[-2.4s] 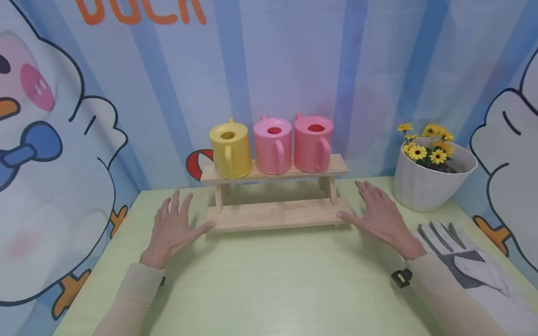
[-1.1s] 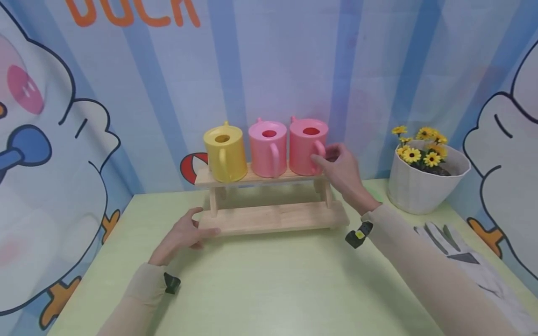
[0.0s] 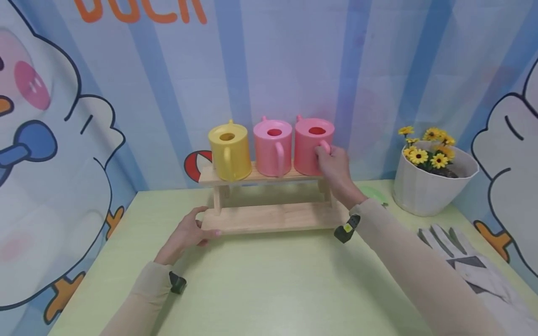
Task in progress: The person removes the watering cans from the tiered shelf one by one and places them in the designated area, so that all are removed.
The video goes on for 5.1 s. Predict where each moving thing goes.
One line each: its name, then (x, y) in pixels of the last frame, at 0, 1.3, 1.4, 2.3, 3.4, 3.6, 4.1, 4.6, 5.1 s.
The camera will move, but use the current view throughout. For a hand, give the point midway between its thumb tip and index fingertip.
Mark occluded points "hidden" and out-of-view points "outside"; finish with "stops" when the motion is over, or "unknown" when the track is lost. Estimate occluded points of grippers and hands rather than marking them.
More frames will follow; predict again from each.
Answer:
coral pink watering can: (313, 147) (321, 153) (322, 154) (331, 183) (346, 237) (347, 241) (348, 243) (346, 245) (347, 247)
right hand: (314, 155) (327, 163) (329, 165) (339, 193) (353, 247) (354, 250) (355, 252) (353, 255) (348, 258)

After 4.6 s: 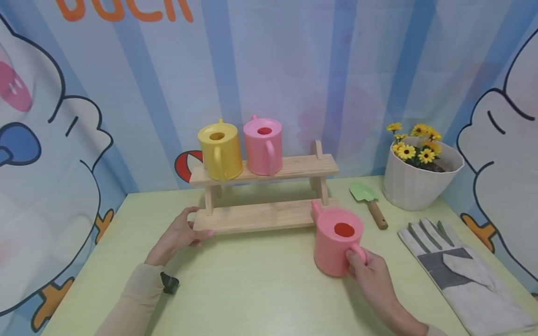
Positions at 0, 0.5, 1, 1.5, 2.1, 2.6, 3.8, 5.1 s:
coral pink watering can: (337, 242) (338, 244) (340, 245) (340, 246) (341, 246) (334, 254) stops
right hand: (345, 251) (340, 254) (340, 256) (338, 253) (350, 250) (357, 228) (293, 164) (263, 156)

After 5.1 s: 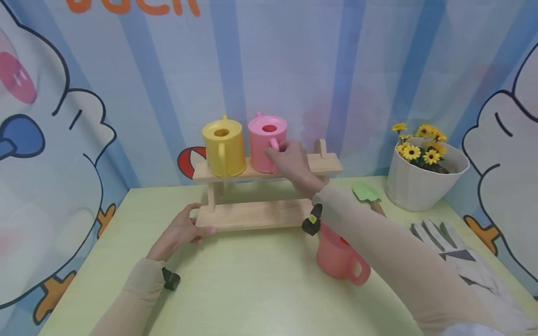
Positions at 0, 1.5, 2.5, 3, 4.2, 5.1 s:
light pink watering can: (267, 144) (270, 146) (281, 156) (286, 169) (288, 203) (287, 230)
right hand: (267, 153) (274, 151) (286, 163) (291, 180) (292, 216) (291, 244)

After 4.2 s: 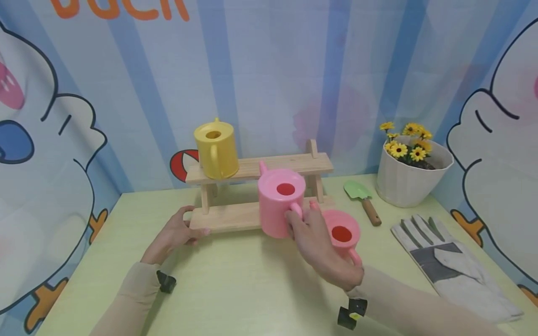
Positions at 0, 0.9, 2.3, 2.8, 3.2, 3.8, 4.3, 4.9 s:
light pink watering can: (281, 203) (280, 229) (283, 248) stops
right hand: (284, 215) (284, 243) (285, 260) (283, 263) (284, 265) (290, 261) (296, 250) (291, 224)

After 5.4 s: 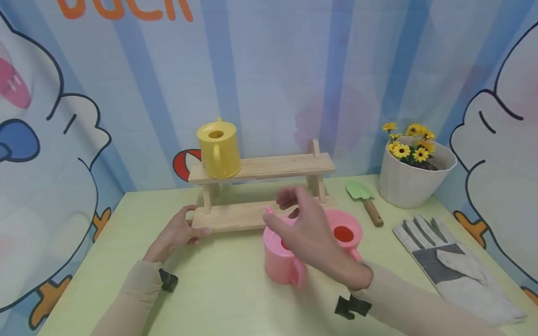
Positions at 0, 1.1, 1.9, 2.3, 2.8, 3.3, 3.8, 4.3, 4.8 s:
yellow watering can: (219, 149) (219, 149) (220, 148) (220, 148) (218, 149) (220, 151) (218, 153) (218, 154) (223, 164)
right hand: (269, 202) (225, 161) (214, 165) (211, 165) (211, 161) (218, 159) (220, 161) (221, 163) (226, 177)

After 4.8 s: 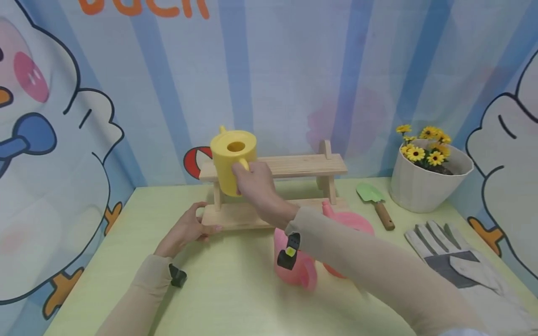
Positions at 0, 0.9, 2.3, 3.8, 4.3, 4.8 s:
yellow watering can: (235, 162) (240, 193) (237, 240) (237, 253) stops
right hand: (239, 175) (247, 208) (243, 253) (241, 271) stops

